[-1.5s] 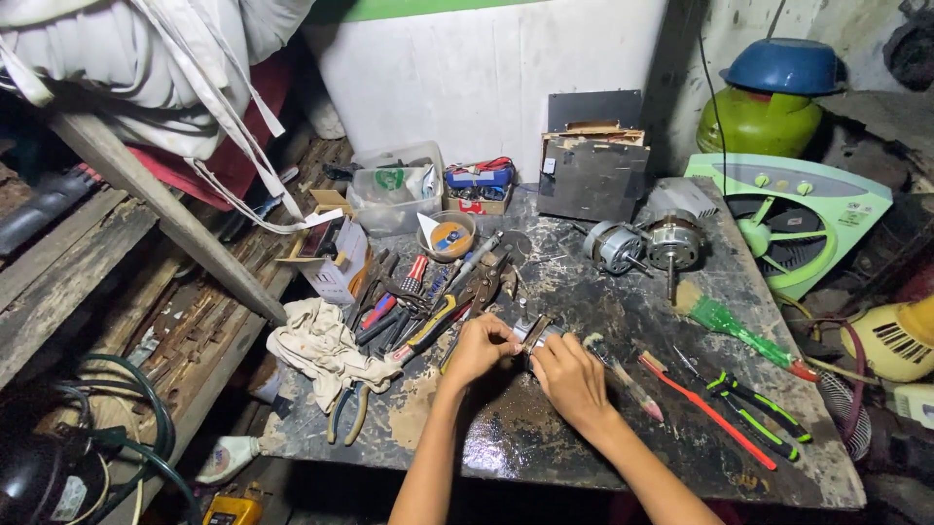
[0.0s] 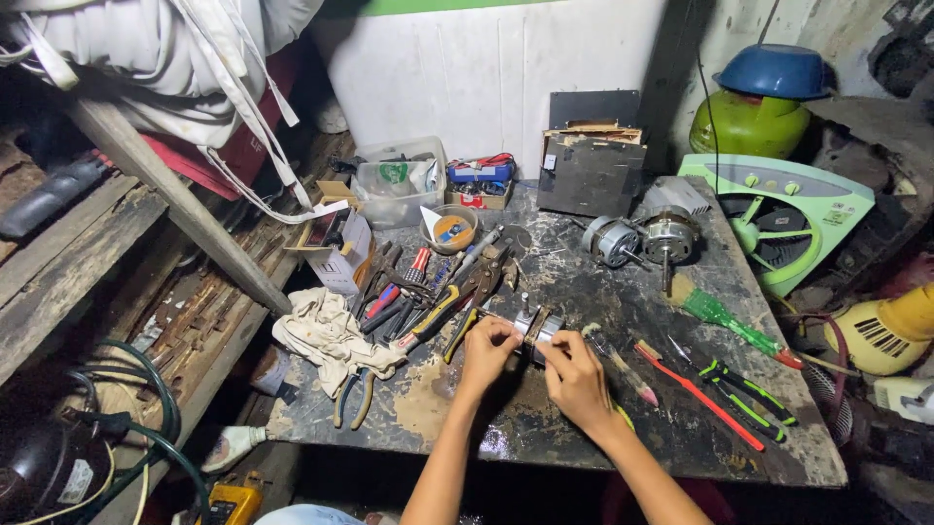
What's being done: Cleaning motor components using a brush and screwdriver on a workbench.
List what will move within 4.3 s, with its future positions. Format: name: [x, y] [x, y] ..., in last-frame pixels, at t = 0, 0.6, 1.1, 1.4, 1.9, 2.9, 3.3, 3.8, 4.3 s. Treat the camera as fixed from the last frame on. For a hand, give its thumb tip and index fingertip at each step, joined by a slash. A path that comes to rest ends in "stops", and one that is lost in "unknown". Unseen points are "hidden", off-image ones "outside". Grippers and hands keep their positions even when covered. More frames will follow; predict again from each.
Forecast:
left hand: [520, 338]/[519, 337] [518, 347]/[520, 334] [516, 347]/[520, 333] [517, 344]/[522, 333] [516, 336]/[514, 337] [569, 333]/[572, 329] [613, 323]/[617, 319] [586, 353]/[594, 337] [548, 358]/[515, 324]
right hand: [551, 357]/[542, 352] [548, 350]/[548, 349] [542, 349]/[542, 349] [548, 354]/[544, 357] [543, 352]/[541, 346] [624, 335]/[629, 336] [647, 365]/[653, 358] [690, 376]/[693, 367] [674, 392]/[674, 385]

